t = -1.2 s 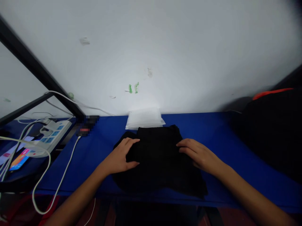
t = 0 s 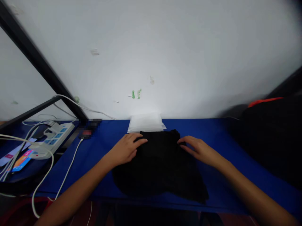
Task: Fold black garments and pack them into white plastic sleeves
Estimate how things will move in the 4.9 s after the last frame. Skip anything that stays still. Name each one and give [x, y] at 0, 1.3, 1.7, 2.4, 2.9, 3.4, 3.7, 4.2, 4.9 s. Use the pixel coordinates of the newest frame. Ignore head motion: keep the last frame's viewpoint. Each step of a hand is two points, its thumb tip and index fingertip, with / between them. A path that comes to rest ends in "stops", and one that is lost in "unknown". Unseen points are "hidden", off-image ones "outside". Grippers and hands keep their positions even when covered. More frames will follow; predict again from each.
left hand: [135, 147]/[144, 139] [139, 164]/[136, 162] [133, 169]/[128, 162] [147, 181]/[152, 157] [148, 178]/[149, 152] [147, 147]/[145, 135] [155, 161]/[154, 140] unknown
right hand: [182, 146]/[178, 144] [183, 162]/[182, 167] [202, 186]/[188, 187] [158, 184]/[155, 164] [170, 175]/[174, 153] [172, 171]/[174, 151] [161, 161]/[159, 142] stops

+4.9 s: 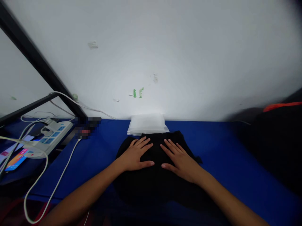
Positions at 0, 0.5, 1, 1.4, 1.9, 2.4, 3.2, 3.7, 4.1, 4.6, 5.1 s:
right hand: [162, 165]/[160, 145] [164, 167]/[161, 147] [186, 200]/[159, 171] [202, 181]/[187, 172] [185, 151]/[182, 148] [178, 140]/[174, 133] [194, 175]/[190, 174] [195, 172]/[187, 164] [194, 173]/[188, 164] [196, 170]/[190, 165] [191, 176]/[185, 173]

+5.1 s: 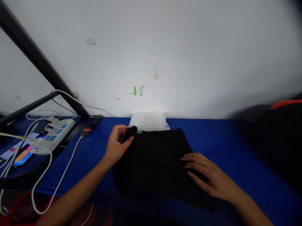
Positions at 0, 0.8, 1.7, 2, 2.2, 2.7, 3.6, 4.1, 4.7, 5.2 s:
black garment: [158, 156] [160, 155] [166, 153] [165, 152] [164, 153] [161, 150] [156, 155] [159, 159] [164, 160] [174, 149]
white plastic sleeve: [149, 121] [149, 121] [149, 121] [149, 121] [149, 121] [149, 121] [154, 126] [153, 137] [166, 147] [166, 146]
left hand: [131, 138]/[127, 130] [137, 153]/[130, 152] [153, 167]/[155, 157] [142, 162]/[154, 156] [142, 156]/[153, 153] [154, 146]/[157, 144] [142, 134]/[149, 130] [150, 159]/[165, 144] [152, 163]/[164, 157] [148, 158]/[155, 160]
right hand: [191, 174]/[185, 171] [192, 174]/[186, 168] [192, 171]/[187, 164] [192, 168]/[187, 162] [191, 166]/[185, 158] [163, 157]/[158, 139] [175, 165]/[157, 156] [167, 161]/[156, 148] [164, 157]/[159, 156] [157, 163]/[152, 163]

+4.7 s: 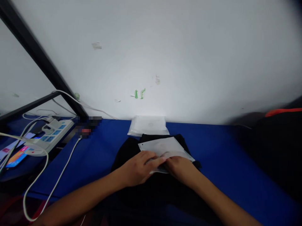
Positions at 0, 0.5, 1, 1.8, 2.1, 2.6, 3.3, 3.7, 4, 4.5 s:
black garment: [164, 164] [175, 153] [161, 145] hidden hidden hidden hidden hidden hidden hidden
white plastic sleeve: [166, 151] [167, 149] [159, 144] [183, 127] [182, 126] [186, 128] stops
black garment: hidden hidden [160, 167] [163, 162] [161, 163] [160, 162] [160, 162] [161, 161] stops
left hand: [153, 167]/[165, 161] [149, 162]/[155, 164] [138, 148]/[143, 150] [144, 173]/[145, 165] [131, 197]/[133, 182] [126, 177]/[133, 175] [123, 159]/[123, 162] [137, 140]/[138, 137] [144, 139]/[144, 137] [142, 168]/[144, 165]
right hand: [164, 161]/[159, 160] [157, 167]/[153, 167] [181, 147]/[175, 145] [197, 134]/[185, 122] [194, 133]/[183, 125] [188, 205]/[176, 181] [198, 174]/[191, 172] [184, 142]/[179, 138] [181, 138]/[176, 136] [194, 171]/[191, 171]

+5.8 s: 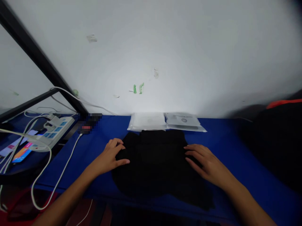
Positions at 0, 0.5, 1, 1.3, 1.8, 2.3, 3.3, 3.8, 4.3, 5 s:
black garment: [158, 154] [152, 152] [160, 155] [156, 155] [156, 153] [166, 153] [166, 154] [166, 149] [165, 148] [159, 155]
white plastic sleeve: [147, 122] [147, 122] [147, 122] [147, 122] [147, 122] [147, 122] [147, 122] [148, 121] [148, 122] [153, 138]
left hand: [129, 160]/[126, 151] [118, 134]/[111, 127] [146, 154]/[148, 143] [129, 144]/[126, 140] [129, 139]/[127, 138] [148, 165]/[158, 150] [159, 154]/[164, 148] [150, 129]/[152, 128] [148, 130]/[152, 130] [156, 149]/[164, 146]
right hand: [189, 159]/[184, 155] [183, 169]/[176, 160] [183, 169]/[178, 160] [184, 168]/[178, 160] [185, 166]/[180, 160] [186, 165]/[180, 159] [174, 160]/[162, 143] [179, 162]/[165, 146] [183, 161]/[167, 149] [171, 159]/[158, 151]

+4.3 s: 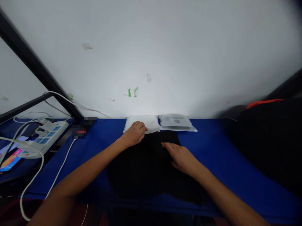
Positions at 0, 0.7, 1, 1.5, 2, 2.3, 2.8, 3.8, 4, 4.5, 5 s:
black garment: [160, 148] [154, 156] [154, 157] [157, 153] [158, 152] [157, 153] [157, 150] [156, 146] [153, 146] [152, 142] hidden
white plastic sleeve: [143, 124] [147, 139] [145, 137] [153, 136] [151, 136] [150, 136] [149, 134] [149, 132] [146, 132] [143, 131] [138, 136]
left hand: [143, 132]/[147, 132] [151, 149]/[159, 146] [148, 151]/[155, 147] [144, 147]/[147, 147] [141, 147]/[143, 149] [145, 149]/[144, 150] [145, 146]/[149, 148] [148, 145]/[156, 138] [146, 145]/[154, 137] stops
right hand: [177, 160]/[162, 149] [165, 158]/[153, 151] [163, 158]/[151, 150] [170, 159]/[158, 147] [173, 160]/[158, 148] [172, 160]/[158, 147] [170, 159]/[156, 147] [163, 145]/[157, 140] [162, 152]/[152, 140] [158, 141]/[153, 137] [155, 142]/[151, 136]

